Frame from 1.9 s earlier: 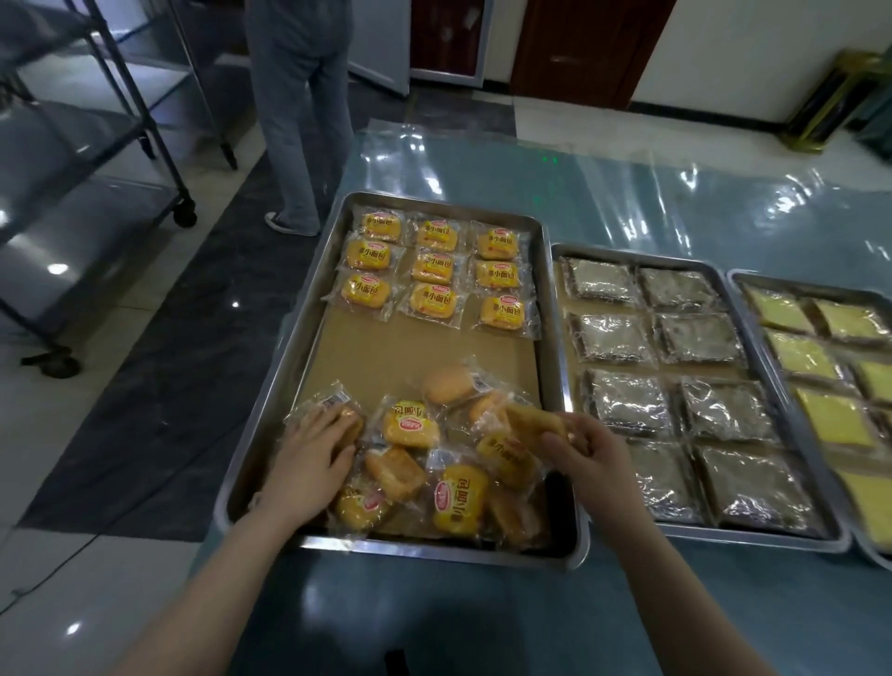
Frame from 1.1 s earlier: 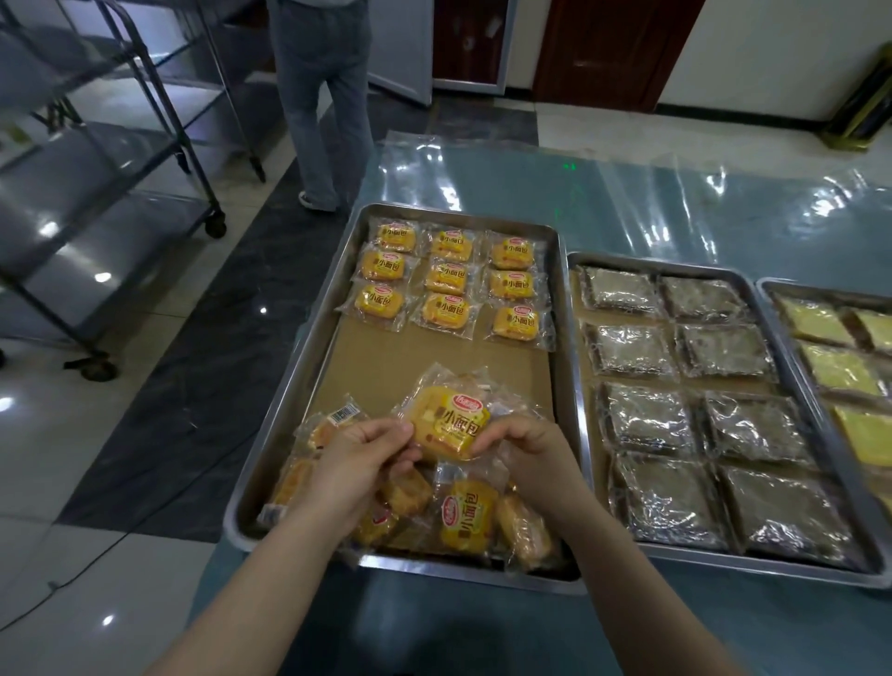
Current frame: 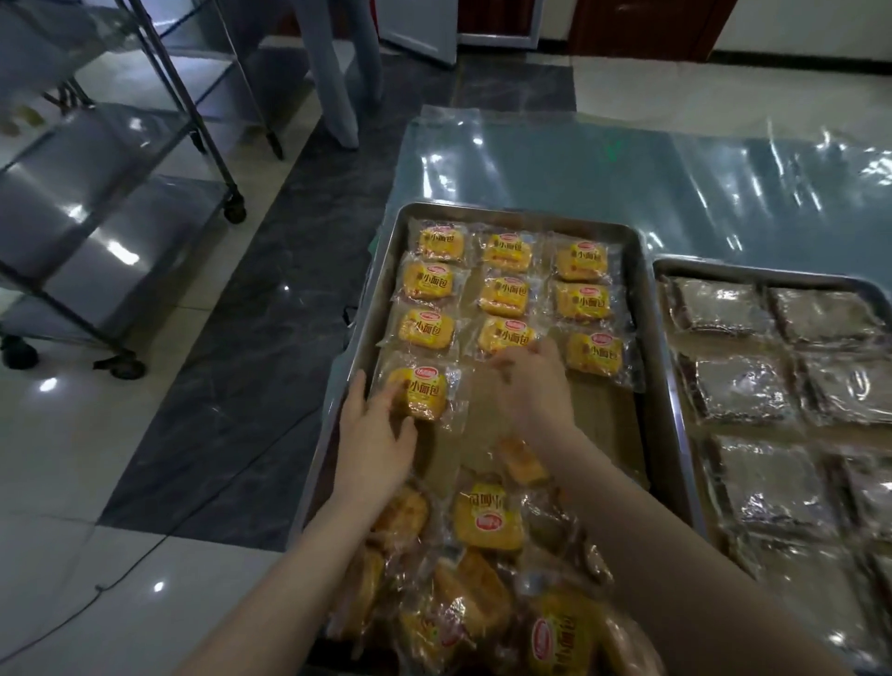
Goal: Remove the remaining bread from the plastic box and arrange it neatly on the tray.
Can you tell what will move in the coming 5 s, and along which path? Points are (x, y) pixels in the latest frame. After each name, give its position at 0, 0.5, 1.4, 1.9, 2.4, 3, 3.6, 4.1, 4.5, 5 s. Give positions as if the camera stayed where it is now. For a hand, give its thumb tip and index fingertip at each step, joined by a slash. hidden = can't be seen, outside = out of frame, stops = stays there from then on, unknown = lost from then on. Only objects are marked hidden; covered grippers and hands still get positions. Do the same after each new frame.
yellow wrapped bread bun: (421, 390) (442, 380) (408, 382) stops
yellow wrapped bread bun: (521, 459) (521, 459) (523, 423) (496, 434) (512, 406) (504, 395) stops
yellow wrapped bread bun: (488, 517) (488, 517) (488, 517) (488, 517) (488, 517) (484, 489) (611, 419) (599, 426) (587, 405) (593, 411)
yellow wrapped bread bun: (401, 516) (401, 516) (401, 516) (402, 517) (402, 519) (399, 495) stops
left hand: (409, 412)/(403, 372) (458, 377)/(438, 323) (450, 447)/(443, 385) (452, 446)/(442, 432) (389, 523)/(413, 493) (415, 541)/(411, 471) (405, 526)/(408, 471) (411, 516)/(409, 471) (410, 518)/(410, 473) (410, 501)/(413, 473)
right hand: (499, 368)/(490, 357) (499, 367)/(490, 338) (541, 421)/(542, 414) (535, 430)/(548, 404) (506, 425)/(490, 392) (481, 522)/(475, 453) (619, 436)/(649, 391) (582, 440)/(580, 409) (565, 412)/(580, 364) (578, 469)/(583, 415)

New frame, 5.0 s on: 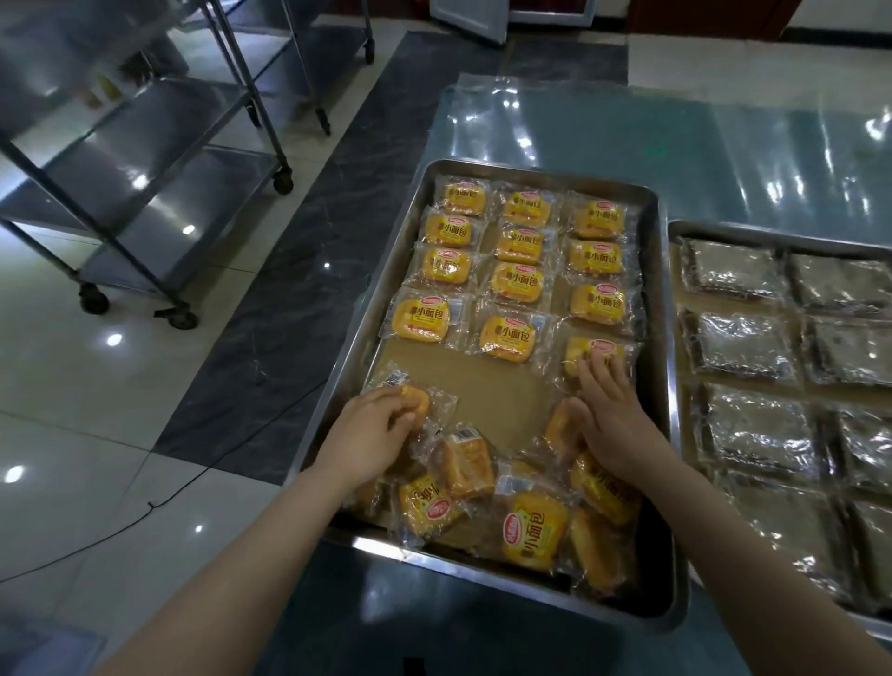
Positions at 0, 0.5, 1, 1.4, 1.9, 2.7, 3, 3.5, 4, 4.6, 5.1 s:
yellow wrapped bread bun: (410, 404) (413, 393) (465, 397) (436, 383) (411, 368) stops
yellow wrapped bread bun: (564, 425) (564, 425) (564, 425) (564, 425) (564, 425) (578, 415) (561, 393) (522, 394) (543, 368) (498, 384) (500, 384)
yellow wrapped bread bun: (602, 488) (602, 488) (602, 488) (602, 488) (602, 488) (602, 488) (602, 488) (602, 488) (602, 488) (602, 488) (593, 448)
left hand: (413, 411)/(419, 392) (429, 394)/(427, 370) (428, 371)/(446, 373) (369, 394)/(376, 381) (400, 394)/(414, 364) (448, 425)/(458, 385) (515, 430)/(520, 396) (491, 417)/(493, 379) (452, 399)/(448, 366) (452, 387)/(480, 365) (448, 411)/(441, 379)
right hand: (568, 398)/(581, 355) (570, 374)/(569, 347) (487, 404)/(493, 385) (464, 377)/(471, 375) (454, 348)/(465, 330) (576, 407)/(586, 396) (555, 408)/(580, 395) (568, 403)/(583, 373) (561, 379)/(557, 361) (535, 377)/(543, 351) (585, 458)/(592, 422)

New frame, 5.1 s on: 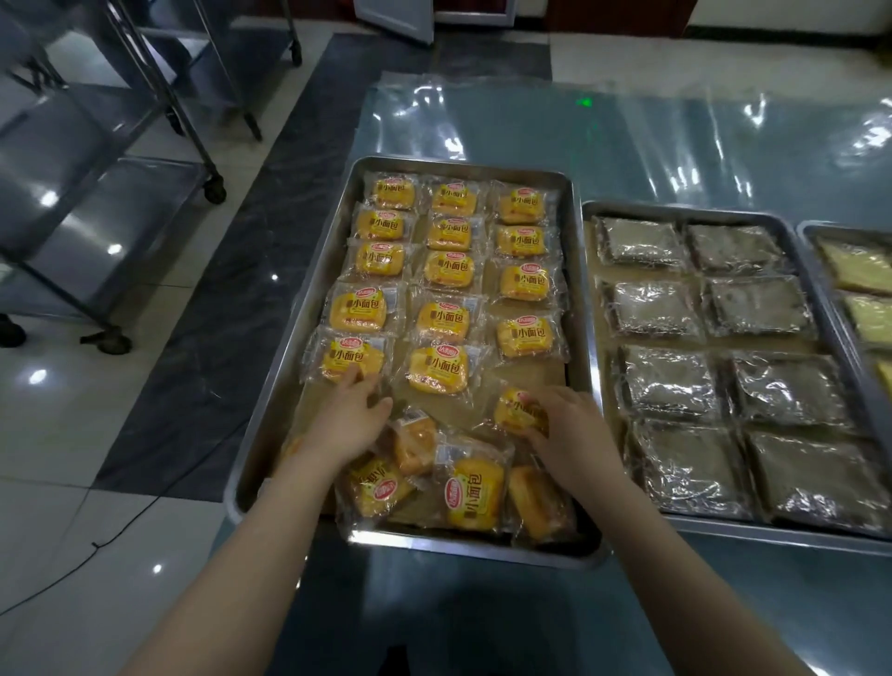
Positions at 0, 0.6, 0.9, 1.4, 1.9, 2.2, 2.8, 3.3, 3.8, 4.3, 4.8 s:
yellow wrapped bread bun: (521, 411) (523, 381) (523, 370) stops
yellow wrapped bread bun: (474, 492) (474, 492) (474, 492) (471, 495) (464, 441) (472, 460) (508, 404) (508, 429) (511, 417) (515, 420) (519, 422)
yellow wrapped bread bun: (417, 443) (417, 443) (417, 443) (417, 443) (417, 443) (417, 443) (418, 435) (436, 411) (417, 410) (421, 407) (446, 413)
yellow wrapped bread bun: (290, 453) (290, 453) (290, 453) (290, 453) (290, 453) (290, 453) (290, 453) (290, 453) (290, 453) (290, 453) (315, 455)
left hand: (389, 395)/(381, 367) (371, 417)/(372, 381) (374, 418)/(374, 380) (370, 452)/(372, 411) (423, 447)/(435, 456) (428, 467)/(435, 471) (441, 454)/(434, 405) (459, 412)/(419, 375) (413, 414)/(406, 398) (381, 385)/(406, 394) (348, 446)/(358, 431)
right hand: (520, 424)/(524, 391) (486, 366)/(506, 317) (485, 349)/(506, 307) (466, 487)/(471, 468) (490, 440)/(496, 443) (509, 455)/(502, 449) (506, 421)/(514, 357) (518, 427)/(497, 392) (483, 403)/(492, 354) (449, 400)/(446, 379) (465, 400)/(468, 363)

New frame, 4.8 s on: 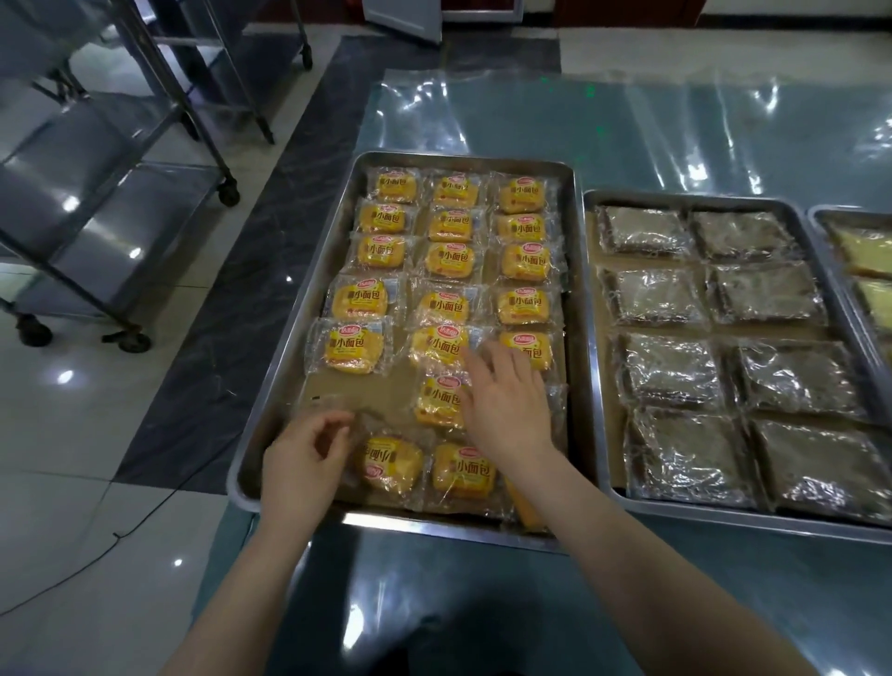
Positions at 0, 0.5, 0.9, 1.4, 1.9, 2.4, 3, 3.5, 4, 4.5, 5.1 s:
yellow wrapped bread bun: (314, 439) (274, 432) (344, 422) (336, 408) (335, 392) stops
yellow wrapped bread bun: (392, 464) (392, 464) (392, 464) (392, 464) (392, 464) (378, 469) (382, 452) (375, 440) (404, 404) (315, 458) (318, 449)
yellow wrapped bread bun: (464, 471) (464, 471) (464, 471) (464, 471) (464, 471) (450, 473) (458, 471) (442, 480) stops
left hand: (346, 432)/(355, 417) (285, 443)/(250, 387) (339, 427)/(310, 361) (294, 408)/(287, 423) (289, 417)/(284, 381) (375, 450)/(371, 397) (393, 473)/(388, 418) (355, 439)/(342, 400) (318, 459)/(308, 436) (296, 439)/(304, 451) (371, 435)/(350, 375)
right hand: (463, 387)/(466, 351) (428, 422)/(420, 371) (348, 427)/(352, 394) (349, 443)/(361, 412) (355, 391)/(360, 363) (437, 427)/(434, 379) (451, 484)/(453, 445) (409, 435)/(388, 434) (411, 420)/(430, 381) (352, 430)/(354, 413) (419, 439)/(405, 423)

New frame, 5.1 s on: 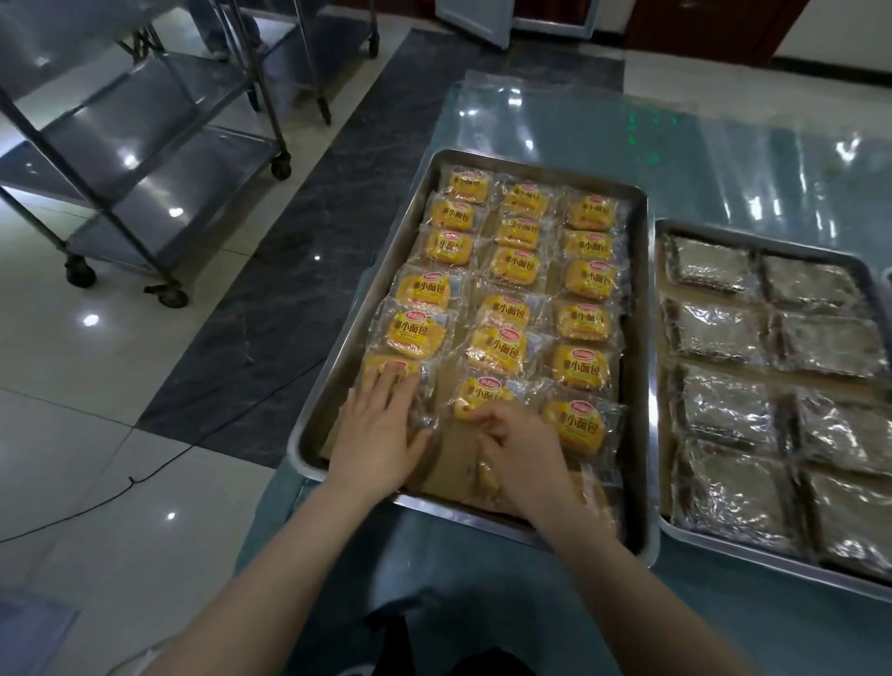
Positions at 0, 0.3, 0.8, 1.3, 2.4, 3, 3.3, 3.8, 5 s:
yellow wrapped bread bun: (379, 429) (377, 439) (374, 438) (374, 438) (381, 448) stops
yellow wrapped bread bun: (495, 474) (505, 473) (471, 462) (463, 454) hidden hidden hidden (495, 465) (485, 464)
yellow wrapped bread bun: (595, 502) (595, 502) (595, 502) (595, 502) (569, 487) (558, 495) (569, 442) (574, 485) (565, 481)
left hand: (428, 424)/(416, 363) (438, 439)/(420, 378) (430, 426)/(412, 368) (414, 429)/(393, 367) (543, 481)/(547, 446) (542, 471)/(543, 459) (554, 475)/(550, 443) (520, 467)/(517, 409) (526, 482)/(498, 385)
right hand: (475, 435)/(464, 418) (502, 497)/(503, 452) (447, 450)/(469, 388) (429, 451)/(463, 380) (602, 465)/(576, 464) (562, 482)/(563, 443) (601, 446)/(620, 437) (587, 476)/(610, 447) (528, 472)/(562, 397)

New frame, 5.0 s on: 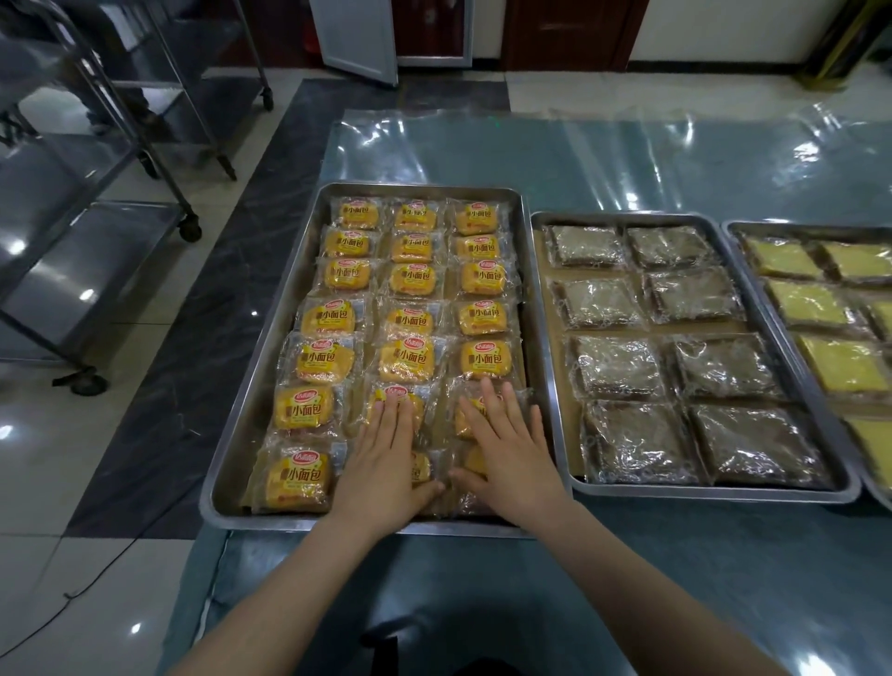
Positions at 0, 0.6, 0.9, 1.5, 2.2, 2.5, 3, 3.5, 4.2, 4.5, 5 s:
yellow wrapped bread bun: (407, 470) (387, 472) stops
left hand: (448, 477)/(402, 391) (370, 474)/(345, 392) (349, 495)/(328, 410) (329, 437)/(321, 379) (338, 445)/(320, 381) (333, 453)/(331, 409) (335, 452)/(345, 407) (353, 408)/(349, 360) (357, 379)/(356, 339) (352, 382)/(355, 342) (354, 361)/(350, 322)
right hand: (449, 467)/(464, 389) (440, 488)/(456, 399) (367, 475)/(369, 402) (350, 439)/(360, 378) (361, 439)/(368, 393) (366, 442)/(379, 404) (368, 443)/(375, 396) (442, 423)/(464, 377) (403, 367)/(410, 324) (378, 383)/(385, 346) (381, 350)/(389, 315)

